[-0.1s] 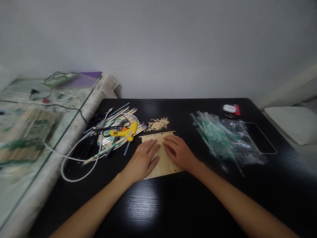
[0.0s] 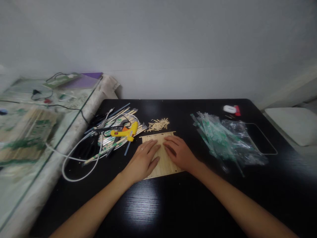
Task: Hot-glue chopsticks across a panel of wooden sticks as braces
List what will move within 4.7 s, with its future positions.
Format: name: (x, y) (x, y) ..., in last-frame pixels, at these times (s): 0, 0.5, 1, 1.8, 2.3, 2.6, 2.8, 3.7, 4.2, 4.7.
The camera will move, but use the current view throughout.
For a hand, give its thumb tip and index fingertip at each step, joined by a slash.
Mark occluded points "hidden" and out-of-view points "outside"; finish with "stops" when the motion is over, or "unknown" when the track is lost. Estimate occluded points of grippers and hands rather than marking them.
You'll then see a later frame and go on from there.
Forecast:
yellow hot glue gun: (127, 133) (129, 133) (130, 132) (116, 147) (118, 167) (119, 172) (119, 173) (124, 176) (127, 177) (129, 175)
left hand: (158, 158)/(162, 146) (123, 139)/(129, 133) (126, 136)/(128, 128) (120, 150)/(119, 147) (117, 167)/(118, 171) (121, 168)/(115, 170) (119, 171)/(117, 177) (122, 171)/(120, 179) (122, 173)/(120, 179) (127, 172)/(122, 177)
right hand: (167, 147)/(162, 145) (167, 147)/(162, 145) (167, 148)/(161, 145) (151, 179)/(145, 176) (152, 176)/(145, 176) (151, 177)/(145, 176) (150, 173)/(146, 174) (144, 169)/(145, 164) (144, 165)/(144, 162) (144, 165)/(144, 161)

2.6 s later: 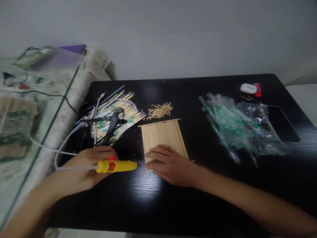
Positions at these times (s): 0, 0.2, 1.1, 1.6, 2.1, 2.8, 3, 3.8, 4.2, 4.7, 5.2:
yellow hot glue gun: (116, 167) (117, 168) (123, 170) (126, 170) (129, 168) (129, 162) (129, 161) (129, 164) (129, 157) (131, 167) (129, 159)
left hand: (117, 165)/(111, 166) (115, 168)/(115, 174) (119, 167)/(118, 175) (120, 168)/(119, 175) (125, 167)/(121, 172) (125, 162)/(122, 165) (125, 160)/(122, 164) (126, 163)/(125, 166) (120, 157)/(122, 160) (125, 165)/(126, 169) (121, 159)/(124, 161)
right hand: (153, 170)/(147, 169) (152, 166)/(148, 167) (145, 161)/(146, 155) (145, 156)/(145, 154) (144, 157)/(144, 153) (146, 152)/(145, 152) (146, 153)/(142, 147) (145, 148)/(143, 147) stops

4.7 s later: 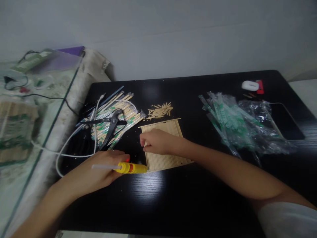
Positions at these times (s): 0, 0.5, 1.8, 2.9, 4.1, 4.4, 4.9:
yellow hot glue gun: (132, 168) (130, 160) (129, 155) (127, 143) (126, 132) (126, 131) (128, 142)
left hand: (126, 166)/(127, 170) (122, 160)/(124, 162) (122, 156)/(122, 160) (124, 144)/(122, 147) (124, 135)/(122, 137) (124, 134)/(121, 137) (123, 144)/(121, 145)
right hand: (146, 149)/(144, 148) (146, 149)/(144, 148) (145, 141)/(145, 141) (141, 134)/(149, 139) (141, 125)/(151, 136) stops

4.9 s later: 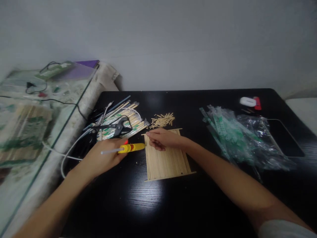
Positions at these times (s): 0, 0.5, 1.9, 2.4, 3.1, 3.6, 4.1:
yellow hot glue gun: (131, 148) (134, 149) (138, 141) (139, 141) (139, 141) (140, 141) (137, 143)
left hand: (126, 150)/(124, 151) (132, 151)/(132, 154) (137, 148)/(131, 145) (137, 148)/(134, 144) stops
right hand: (145, 133)/(153, 144) (165, 129)/(176, 143) (190, 142)/(199, 155) (190, 142)/(199, 155) (189, 143)/(198, 155) (189, 142)/(198, 154) (192, 141)/(198, 153)

